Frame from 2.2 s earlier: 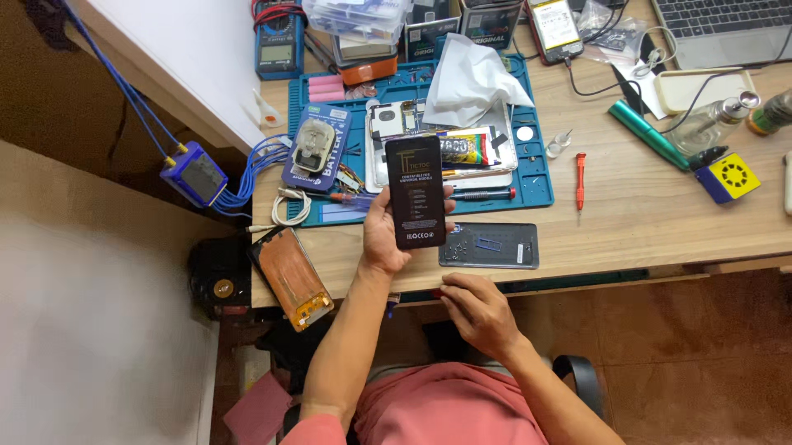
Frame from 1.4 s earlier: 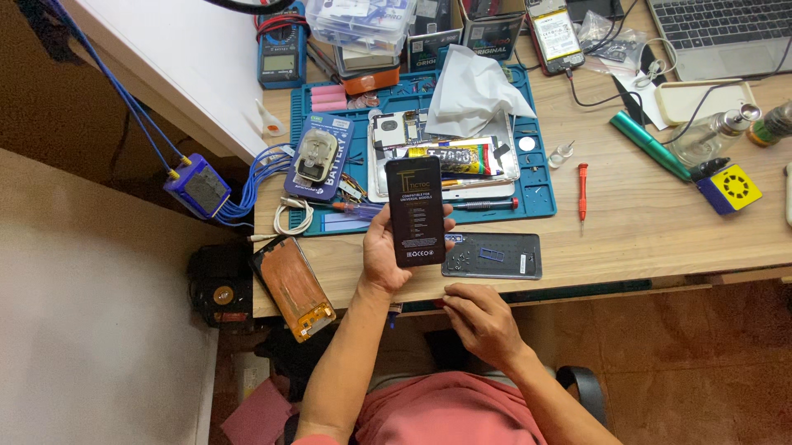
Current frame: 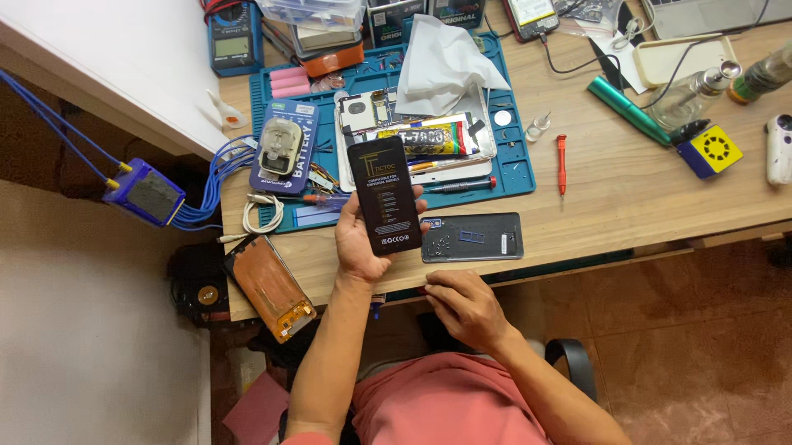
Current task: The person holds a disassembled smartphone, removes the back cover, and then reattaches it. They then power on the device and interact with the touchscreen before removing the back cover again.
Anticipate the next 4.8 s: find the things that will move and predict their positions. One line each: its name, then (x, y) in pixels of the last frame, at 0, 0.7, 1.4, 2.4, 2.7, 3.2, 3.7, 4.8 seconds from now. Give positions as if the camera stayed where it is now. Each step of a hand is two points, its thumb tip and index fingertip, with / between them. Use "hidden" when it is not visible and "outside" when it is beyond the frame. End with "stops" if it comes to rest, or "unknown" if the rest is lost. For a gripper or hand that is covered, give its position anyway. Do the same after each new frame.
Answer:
right hand: (428, 301)/(426, 296) (394, 218)/(405, 149) (390, 242)/(396, 200) (400, 253)/(394, 199) (402, 257)/(395, 202) (401, 242)/(396, 183) (414, 192)/(399, 164) (383, 228)/(382, 178)

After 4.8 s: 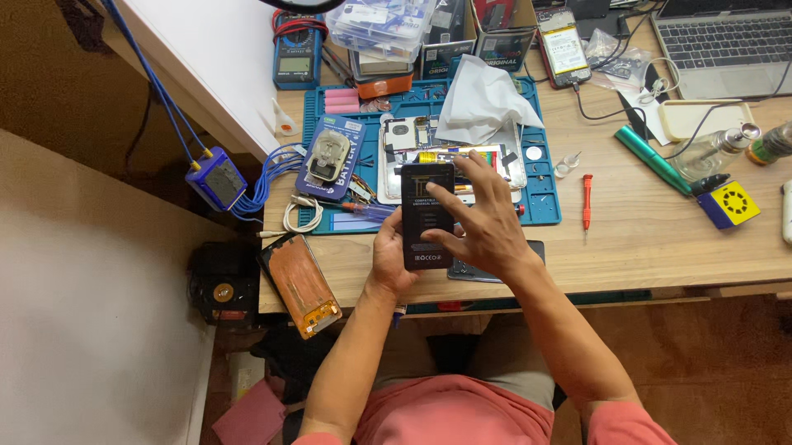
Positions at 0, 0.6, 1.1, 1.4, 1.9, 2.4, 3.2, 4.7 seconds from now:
right hand: (424, 237)/(431, 191) (410, 247)/(418, 208) (421, 241)/(430, 208) (424, 239)/(433, 207) (432, 241)/(445, 188) (427, 240)/(442, 181) (433, 258)/(443, 210) (409, 290)/(415, 263)

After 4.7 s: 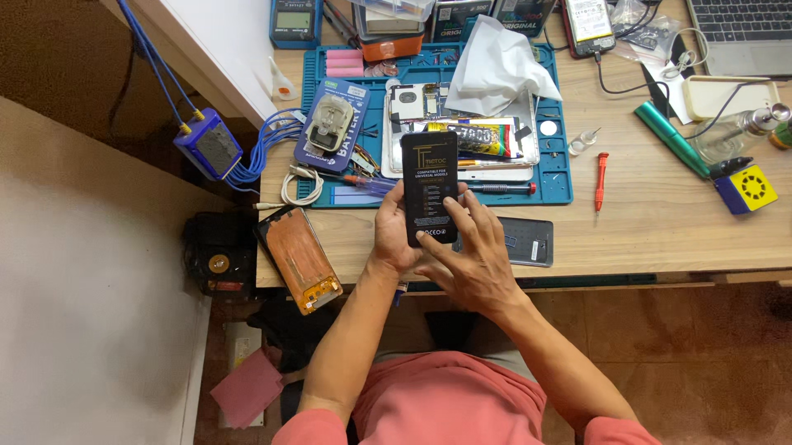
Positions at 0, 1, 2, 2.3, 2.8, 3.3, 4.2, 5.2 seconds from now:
right hand: (414, 270)/(421, 242) (430, 264)/(439, 241) (431, 277)/(436, 245) (426, 278)/(435, 249) (439, 250)/(447, 196) (424, 273)/(427, 236) (461, 224)/(470, 183) (499, 198)/(461, 188)

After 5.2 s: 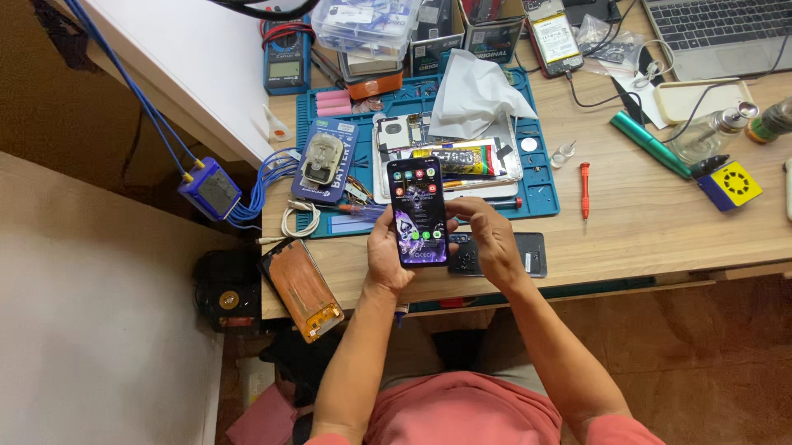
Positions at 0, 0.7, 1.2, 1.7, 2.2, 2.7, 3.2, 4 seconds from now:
smartphone with blue frame: (418, 211) (419, 214) (417, 204) (429, 214) (473, 171) (501, 144) (458, 149) (475, 217)
left hand: (392, 211)/(431, 203) (392, 212)/(429, 205) (389, 203)/(424, 190) (424, 211)/(414, 202) (460, 161)/(471, 151) (487, 120)/(504, 125) (448, 130)/(466, 125) (462, 209)/(482, 191)
right hand: (479, 216)/(445, 209) (481, 215)/(444, 211) (436, 230)/(437, 219) (444, 243)/(446, 237) (476, 204)/(494, 164) (507, 173)/(522, 131) (462, 229)/(485, 186) (487, 203)/(497, 188)

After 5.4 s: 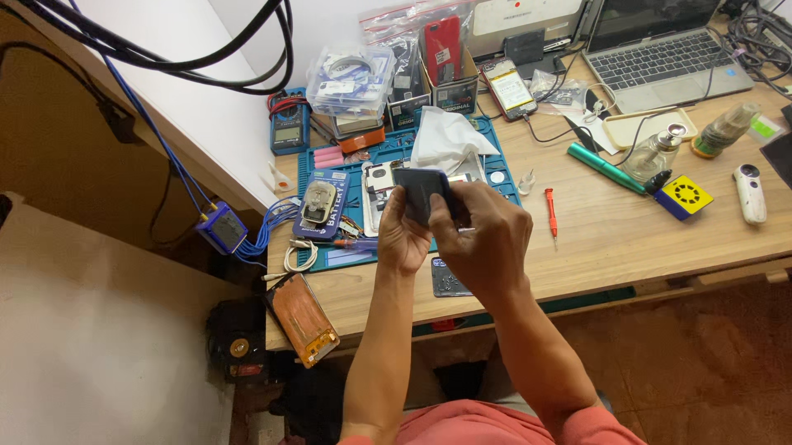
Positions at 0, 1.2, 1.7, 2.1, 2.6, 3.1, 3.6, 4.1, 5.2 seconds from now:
smartphone with blue frame: (423, 198) (431, 189) (432, 192) (434, 194) (434, 195) (434, 196) (434, 197) (438, 198) (448, 258)
left hand: (402, 192)/(410, 187) (411, 162)/(421, 156) (413, 165)/(423, 158) (414, 169)/(424, 160) (412, 169)/(424, 156) (410, 167)/(422, 157) (412, 168)/(424, 158) (412, 171)/(425, 162) (444, 271)/(448, 246)
right hand: (437, 195)/(446, 204) (440, 217)/(445, 217) (439, 215)/(443, 209) (435, 206)/(447, 201) (436, 210)/(446, 199) (436, 211)/(445, 204) (437, 210)/(445, 202) (443, 207)/(451, 197) (443, 221)/(438, 219)

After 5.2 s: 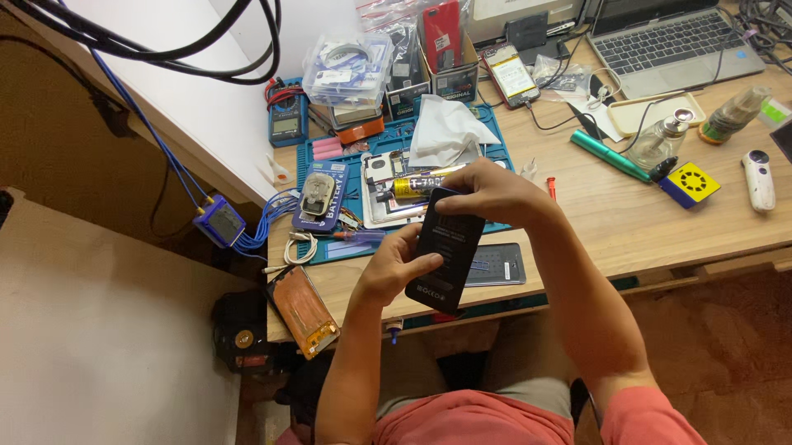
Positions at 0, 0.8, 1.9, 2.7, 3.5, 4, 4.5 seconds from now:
smartphone with blue frame: (447, 250) (419, 171) (434, 228) (422, 215) (388, 287) (406, 286) (428, 290)
dark phone back cover: (480, 265) (480, 265) (480, 265) (480, 265) (472, 257) (521, 250) (527, 245)
left hand: (443, 264)/(446, 238) (416, 173)/(422, 180) (442, 248)/(430, 230) (423, 235)/(398, 212) (365, 298)/(363, 292) (388, 295)/(385, 289) (407, 295)/(405, 289)
right hand: (441, 213)/(436, 211) (437, 236)/(444, 181) (457, 239)/(453, 226) (443, 230)/(443, 225) (472, 298)/(477, 270) (524, 292)/(528, 262) (466, 309)/(457, 295)

